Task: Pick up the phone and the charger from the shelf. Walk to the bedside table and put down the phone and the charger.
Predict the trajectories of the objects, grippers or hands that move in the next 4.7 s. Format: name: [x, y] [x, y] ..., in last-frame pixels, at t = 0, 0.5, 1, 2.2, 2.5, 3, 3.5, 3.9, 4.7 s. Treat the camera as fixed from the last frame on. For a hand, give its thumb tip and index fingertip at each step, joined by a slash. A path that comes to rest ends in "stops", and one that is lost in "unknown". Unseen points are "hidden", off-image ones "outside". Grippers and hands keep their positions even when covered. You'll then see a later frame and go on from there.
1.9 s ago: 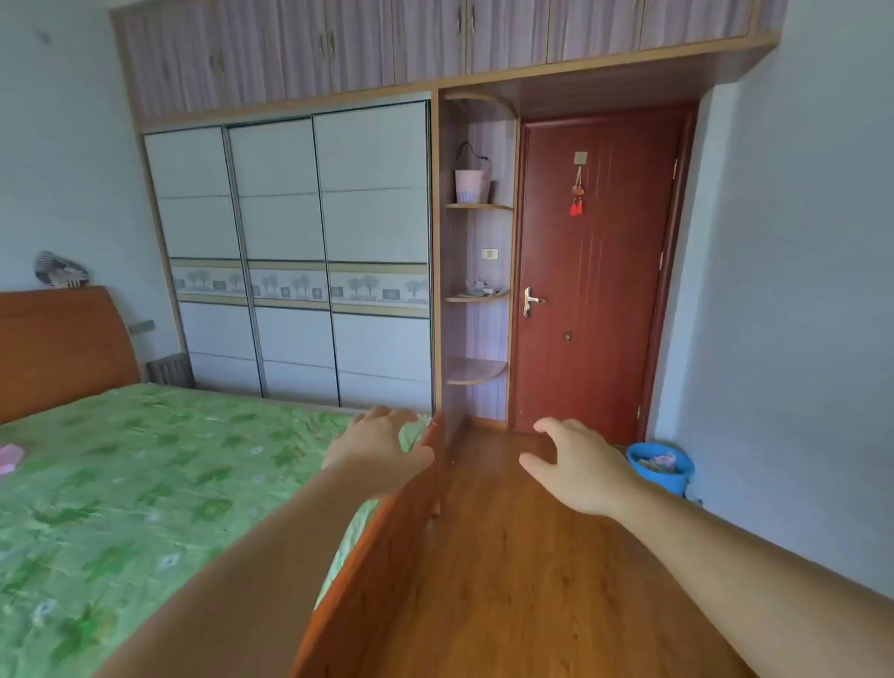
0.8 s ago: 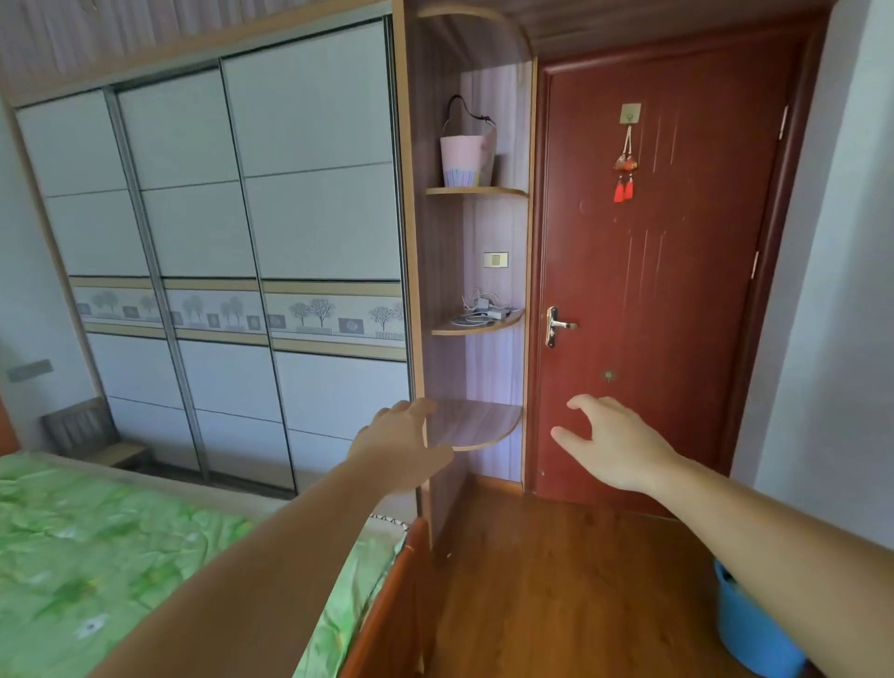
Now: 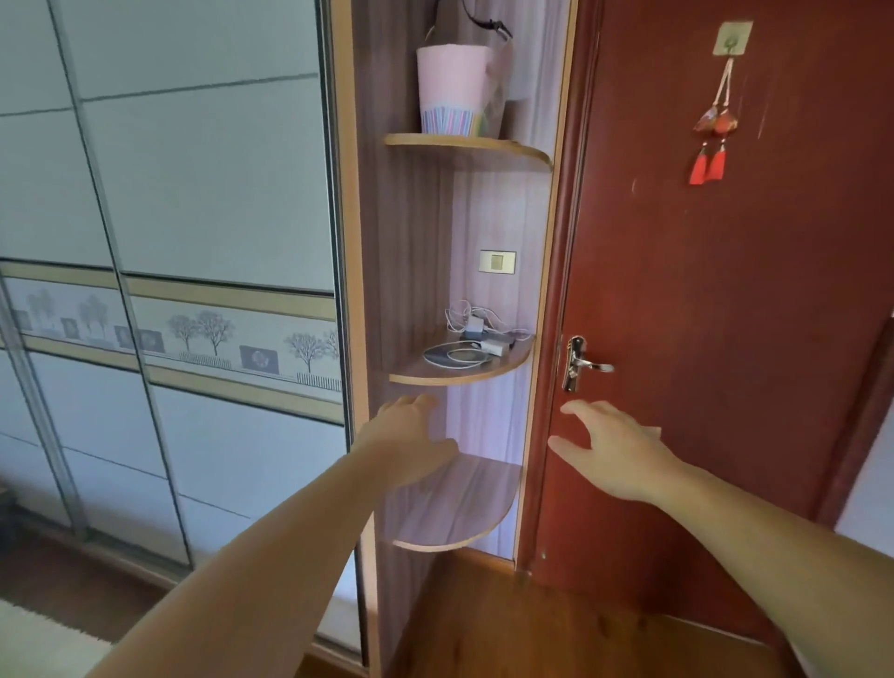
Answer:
phone in blue-grey cartoon case: [455, 358] [455, 358] [455, 358] [455, 358] [455, 358] [455, 358] [457, 355] [478, 330] [472, 339]
white charger with cable: [490, 345] [490, 345] [490, 345] [492, 330] [470, 321] [444, 322] [443, 322] [446, 318] [448, 344]
left hand: [453, 440]/[434, 393] [479, 363]/[471, 346] [472, 344]/[469, 324] [461, 326]/[465, 333] [468, 300]/[467, 318] [452, 299]/[444, 315] [454, 311]/[451, 318] [457, 303]/[451, 311] [453, 333]/[453, 338]
right hand: [548, 434]/[559, 404] [530, 361]/[531, 351] [495, 337]/[498, 331] [488, 322]/[488, 332] [470, 306]/[469, 319] [460, 325]/[460, 334] [460, 362]/[464, 355] [481, 316]/[469, 333] [473, 343]/[474, 344]

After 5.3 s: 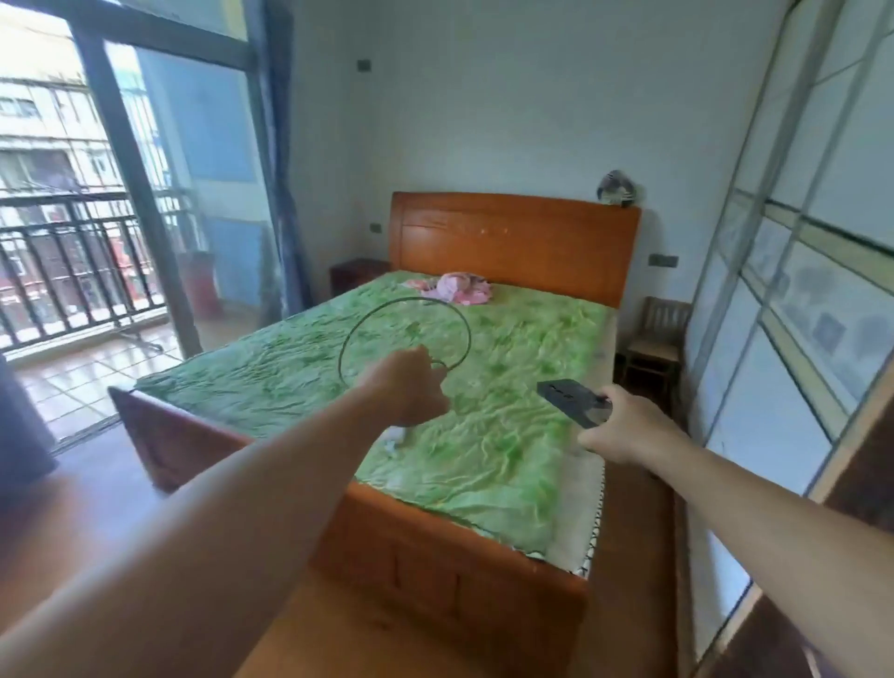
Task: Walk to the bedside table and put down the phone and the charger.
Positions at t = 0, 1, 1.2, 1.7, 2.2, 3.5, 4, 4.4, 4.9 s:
phone in blue-grey cartoon case: [576, 401] [110, 367] [43, 370] outside outside [130, 249] [196, 233] [241, 233] [291, 228]
white charger with cable: [419, 361] outside outside outside outside [75, 235] [168, 223] [223, 221] [274, 218]
left hand: [445, 375]/[437, 360] outside outside outside outside [70, 242]/[75, 238] [162, 229]/[167, 226] [216, 224]/[222, 223] [270, 221]/[273, 219]
right hand: [582, 438]/[589, 401] [133, 385]/[131, 361] [68, 386]/[62, 363] outside outside [126, 256]/[143, 251] [191, 238]/[204, 232] [235, 236]/[247, 232] [286, 230]/[298, 229]

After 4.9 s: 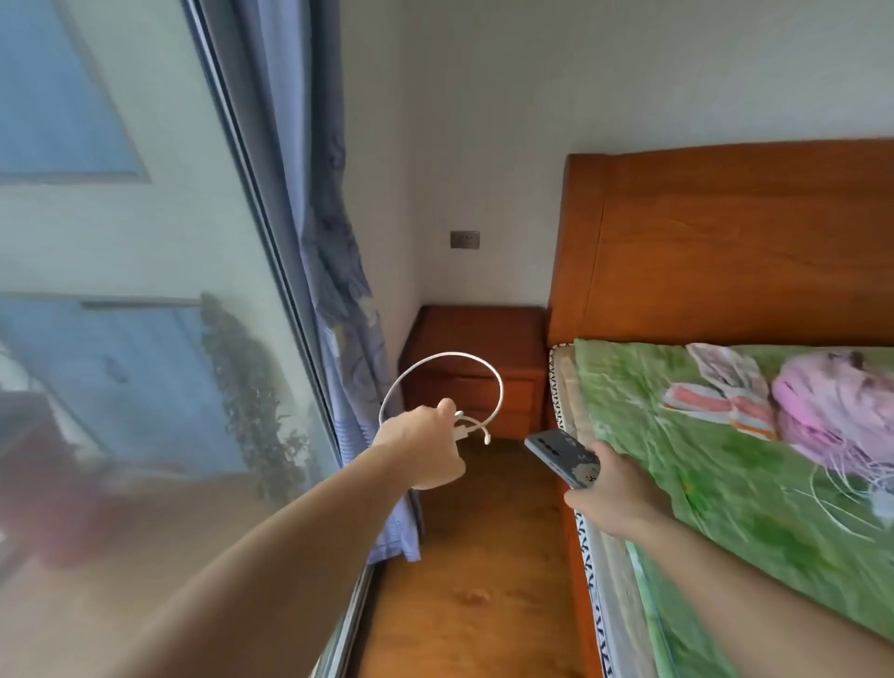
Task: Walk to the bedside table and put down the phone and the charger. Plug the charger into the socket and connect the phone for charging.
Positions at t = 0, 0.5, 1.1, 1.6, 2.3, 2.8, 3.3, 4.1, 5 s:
phone in blue-grey cartoon case: [564, 457] [533, 331] [513, 298] [509, 332] [485, 354] stops
white charger with cable: [454, 425] [459, 299] [460, 269] [458, 293] [453, 309] [454, 299] [460, 291] [474, 258] [469, 232]
left hand: [442, 451]/[445, 427] [453, 309]/[455, 298] [462, 275]/[458, 267] [461, 296]/[457, 287] [459, 312]/[454, 302] [462, 299]/[458, 297] [455, 284]/[460, 295] [464, 284]/[464, 280] [469, 231]/[475, 243]
right hand: [570, 494]/[578, 443] [527, 324]/[532, 308] [507, 282]/[512, 280] [491, 306]/[496, 308] [476, 330]/[479, 332] [479, 335]/[487, 336] [456, 287]/[457, 288] [470, 251]/[471, 257] [464, 228]/[463, 237]

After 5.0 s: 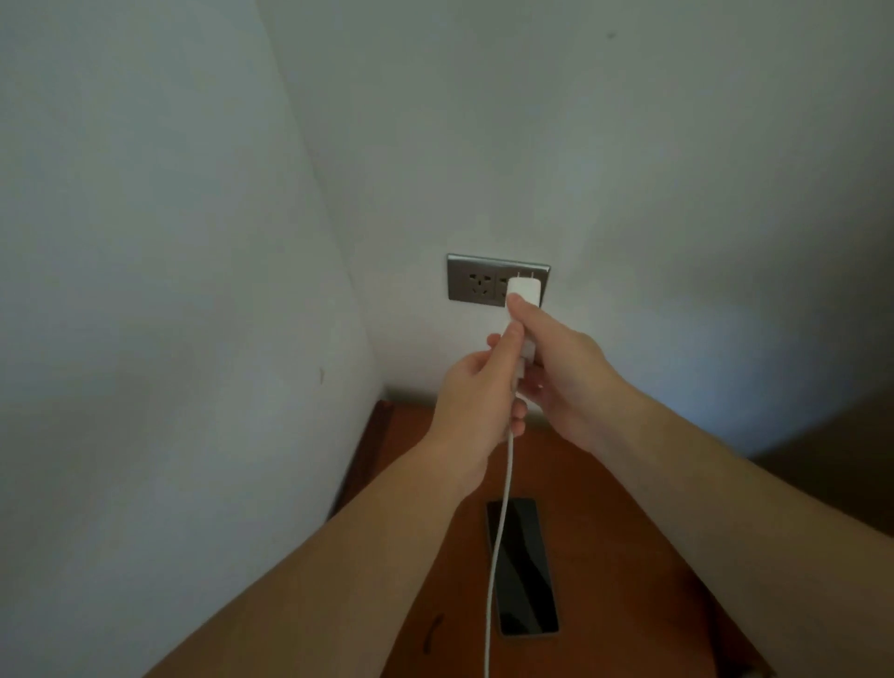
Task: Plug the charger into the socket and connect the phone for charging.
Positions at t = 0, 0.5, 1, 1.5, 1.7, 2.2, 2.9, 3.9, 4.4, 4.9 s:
white charger with cable: [522, 315] [499, 323] [504, 315] [507, 314] [487, 315] [474, 308] [476, 301] [465, 430] [527, 533] [461, 463]
left hand: [521, 324]/[540, 357] [502, 346]/[528, 378] [501, 352]/[519, 372] [507, 348]/[527, 357] [492, 357]/[513, 364] [477, 344]/[492, 354] [468, 329]/[486, 353] [467, 527]/[486, 538] [425, 594]/[475, 641] [428, 496]/[437, 515]
right hand: [502, 298]/[491, 329] [487, 317]/[474, 356] [500, 303]/[478, 336] [508, 296]/[483, 340] [490, 297]/[465, 343] [476, 291]/[450, 335] [470, 279]/[451, 321] [478, 505]/[463, 513] [461, 558]/[438, 573] outside

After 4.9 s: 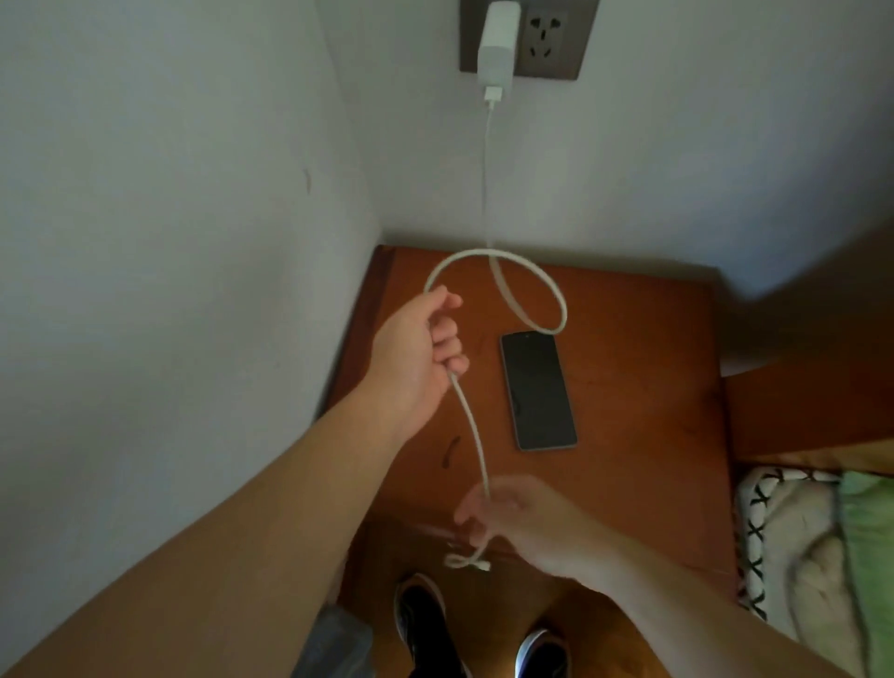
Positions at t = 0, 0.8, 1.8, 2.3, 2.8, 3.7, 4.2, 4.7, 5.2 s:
phone in blue-grey cartoon case: [538, 390] [538, 390] [538, 390] [534, 387] [566, 357] [569, 378] [590, 405] [611, 416] [623, 414]
white charger with cable: [482, 254] [507, 334] [416, 357] [420, 344] [453, 344] [426, 363] [429, 367] [431, 377] [425, 379]
left hand: [444, 296]/[457, 310] [493, 414]/[500, 420] [534, 423]/[532, 415] [516, 417]/[581, 391] [577, 406]/[588, 315] [571, 422]/[599, 335] [586, 443]/[638, 372] [618, 462]/[680, 399] [615, 451]/[693, 434]
right hand: [464, 501]/[453, 517] [515, 448]/[504, 445] [609, 420]/[593, 411] [638, 418]/[616, 415] [653, 381]/[643, 364] [642, 380]/[622, 401] [666, 424]/[643, 442] [689, 449]/[675, 462] [693, 490]/[719, 462]

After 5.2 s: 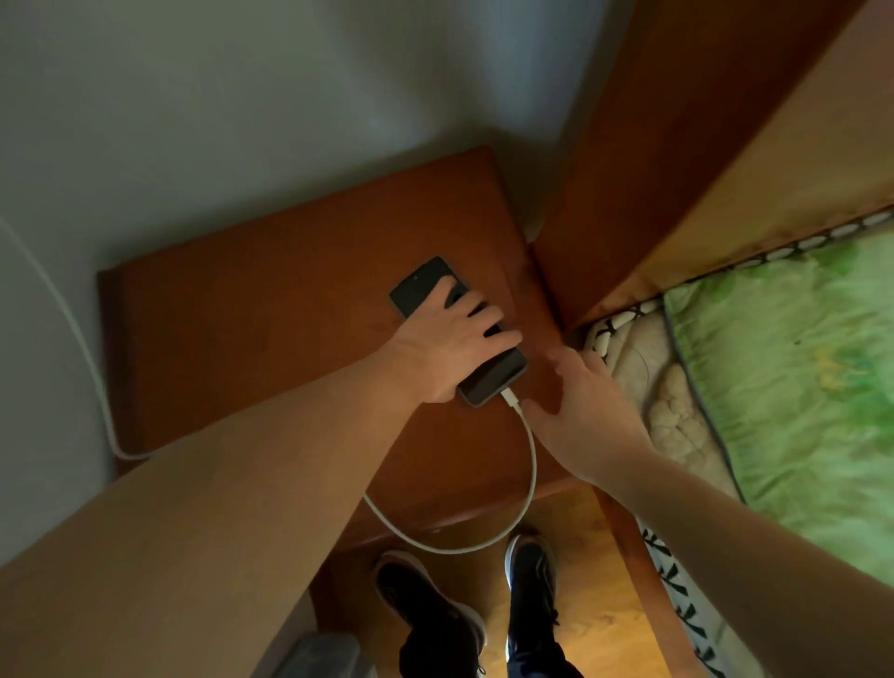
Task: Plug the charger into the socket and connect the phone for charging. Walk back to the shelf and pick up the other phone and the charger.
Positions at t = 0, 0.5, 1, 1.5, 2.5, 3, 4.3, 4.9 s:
left hand: [450, 381]/[517, 324] [452, 381]/[446, 297] unknown

